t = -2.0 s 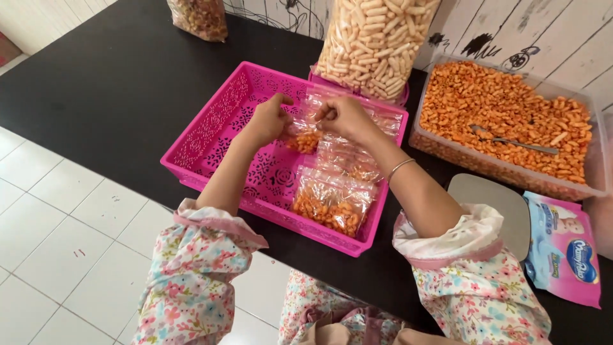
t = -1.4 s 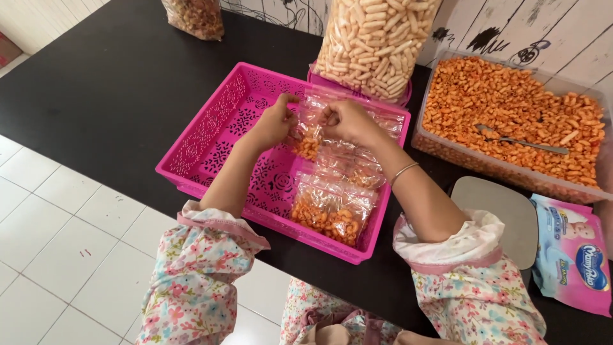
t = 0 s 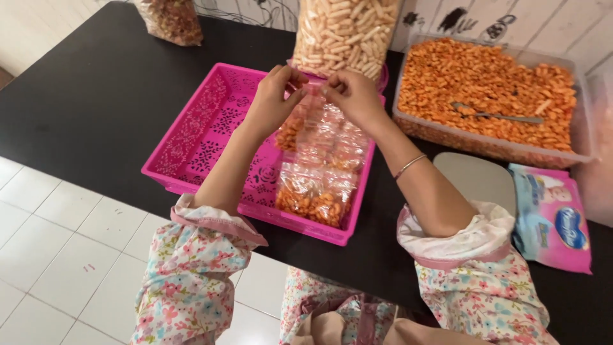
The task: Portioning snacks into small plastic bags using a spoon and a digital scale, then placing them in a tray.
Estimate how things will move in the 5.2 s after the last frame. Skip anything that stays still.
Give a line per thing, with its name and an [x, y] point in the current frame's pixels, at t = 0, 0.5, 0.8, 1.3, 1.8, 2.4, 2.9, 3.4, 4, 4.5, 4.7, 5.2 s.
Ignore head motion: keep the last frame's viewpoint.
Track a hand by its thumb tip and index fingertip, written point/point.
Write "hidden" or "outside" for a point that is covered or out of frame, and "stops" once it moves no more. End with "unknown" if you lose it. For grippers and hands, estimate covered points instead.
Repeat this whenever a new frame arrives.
left hand: [305, 90]/[304, 81] [461, 81]/[461, 78] [583, 99]/[578, 99] outside outside outside outside outside outside outside outside outside
right hand: [323, 90]/[324, 88] [476, 83]/[481, 94] [590, 102]/[591, 106] outside outside outside outside outside outside outside outside outside

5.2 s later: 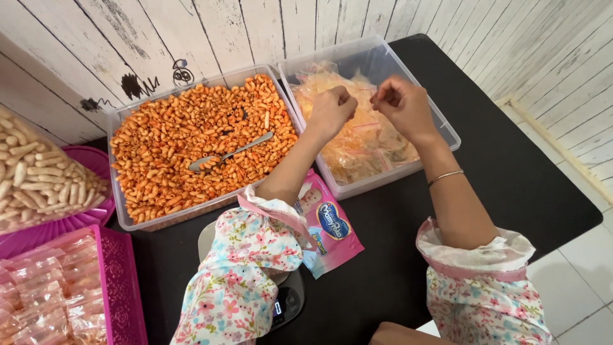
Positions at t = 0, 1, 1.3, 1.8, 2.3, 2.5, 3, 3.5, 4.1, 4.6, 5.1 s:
small clear zip bag: [364, 109] [363, 107] [362, 103] [288, 106] [197, 133] [192, 139] [186, 137] [174, 137] [163, 137] stops
metal spoon: [231, 153] [231, 153] [231, 153] [231, 153] [231, 153] [231, 153] [231, 153] [232, 145] [218, 99] [232, 120] [236, 126]
left hand: [358, 103]/[353, 108] [368, 129]/[369, 85] [368, 123]/[367, 82] [309, 121]/[287, 79] [228, 145]/[189, 113] [219, 144]/[178, 118] [204, 142]/[173, 121] [194, 143]/[162, 125] [183, 137]/[151, 123] stops
right hand: [369, 102]/[376, 98] [369, 114]/[366, 98] [368, 110]/[369, 93] [294, 101]/[286, 94] [203, 128]/[191, 119] [195, 132]/[181, 124] [201, 127]/[198, 118] [259, 140]/[255, 132] [248, 73]/[241, 77] [244, 93]/[238, 101] [255, 92]/[247, 98]

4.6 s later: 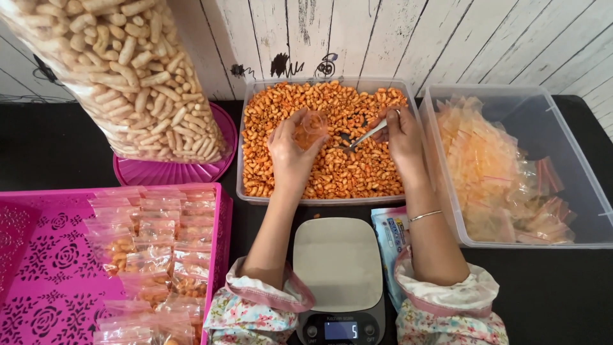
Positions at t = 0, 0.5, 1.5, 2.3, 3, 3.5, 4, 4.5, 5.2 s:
metal spoon: [369, 133] [368, 139] [365, 134] [357, 123] [377, 125] [355, 142] [373, 123] [363, 115] [365, 130]
left hand: [327, 138]/[304, 114] [325, 137]/[302, 113] [325, 136]/[297, 109] [332, 146]/[311, 121] [320, 133]/[296, 110] [319, 130]/[292, 108] [322, 131]/[293, 108] [329, 137]/[303, 111] [320, 126]/[296, 112]
right hand: [393, 111]/[382, 116] [403, 113]/[391, 116] [410, 111]/[396, 116] [397, 106]/[385, 107] [421, 106]/[407, 105] [388, 116]/[377, 120] [424, 107]/[409, 107] [411, 104]/[398, 101] [407, 111]/[398, 109]

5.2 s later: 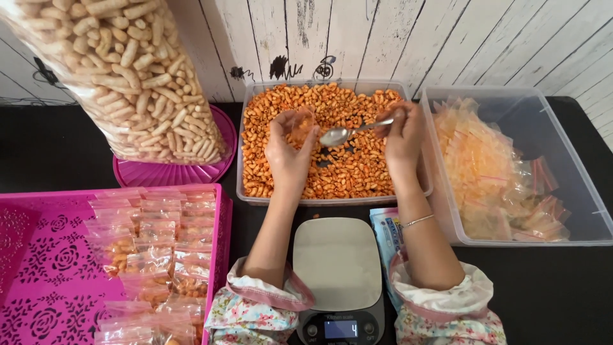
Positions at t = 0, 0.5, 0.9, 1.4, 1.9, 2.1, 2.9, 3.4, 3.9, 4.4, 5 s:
small clear zip bag: [301, 129] [305, 133] [314, 134] [327, 142] [326, 147] [332, 141] [331, 125] [331, 126] [329, 137] [336, 168] [341, 229]
metal spoon: [362, 128] [349, 156] stops
left hand: [318, 126]/[294, 112] [320, 129]/[299, 124] [321, 127]/[293, 112] [322, 129]/[314, 129] [325, 134]/[315, 131] [329, 133]/[312, 119] [331, 143]/[313, 122] [330, 141]/[317, 131] [310, 133]/[313, 133] [318, 161]/[319, 162] [325, 225]/[323, 225]
right hand: [403, 111]/[394, 109] [363, 120]/[367, 112] [321, 159]/[322, 135] [323, 140]/[320, 133] [323, 151]/[322, 136] [337, 137]/[338, 128] [331, 141]/[336, 127] [330, 146]/[335, 130] [342, 135]/[340, 135] [351, 156]/[349, 159] [353, 211]/[356, 193]

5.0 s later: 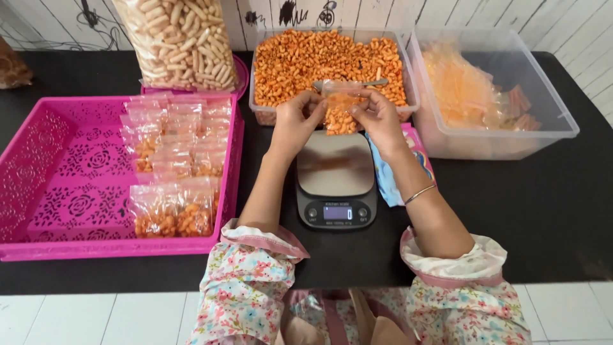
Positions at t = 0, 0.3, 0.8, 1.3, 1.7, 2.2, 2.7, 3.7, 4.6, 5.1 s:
small clear zip bag: [340, 109] [339, 131] [337, 152] [337, 153] [337, 156] [337, 156] [337, 156] [337, 155] [327, 101] [323, 74]
left hand: [327, 104]/[325, 107] [325, 126]/[318, 127] [323, 146]/[317, 146] [325, 149]/[319, 135] [322, 147]/[314, 128] [309, 135]/[299, 126] [306, 134]/[298, 127] [310, 139]/[309, 129] [344, 111]/[317, 77] [330, 92]/[314, 58]
right hand: [351, 107]/[353, 92] [348, 130]/[351, 116] [346, 148]/[351, 134] [347, 150]/[354, 134] [353, 143]/[361, 127] [368, 134]/[370, 124] [371, 134]/[372, 124] [336, 130]/[338, 128] [336, 82]/[340, 89] [356, 48]/[354, 76]

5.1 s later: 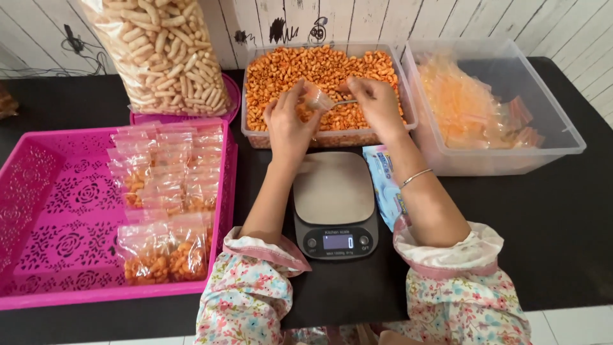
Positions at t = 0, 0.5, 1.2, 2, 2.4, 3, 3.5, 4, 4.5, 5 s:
small clear zip bag: [312, 102] [293, 92] [294, 93] [288, 80] [290, 82] [299, 86] [292, 82] [308, 91] [326, 118] [329, 149]
metal spoon: [347, 102] [345, 105] [350, 88] [342, 94] [359, 82] [348, 61] [356, 56] [358, 107] stops
left hand: [322, 115]/[303, 82] [305, 102]/[283, 73] [303, 102]/[282, 75] [296, 89]/[274, 67] [299, 95]/[279, 69] [303, 97]/[290, 73] [303, 92]/[272, 66] [304, 80]/[300, 81] [322, 99]/[315, 90] [332, 160]/[319, 134]
right hand: [347, 71]/[346, 99] [365, 106]/[361, 103] [372, 68]/[370, 71] [363, 73]/[355, 80] [388, 66]/[381, 70] [373, 40]/[361, 46] [381, 44]/[375, 47] [364, 83]/[375, 72] [329, 126]/[332, 104] [338, 150]/[340, 134]

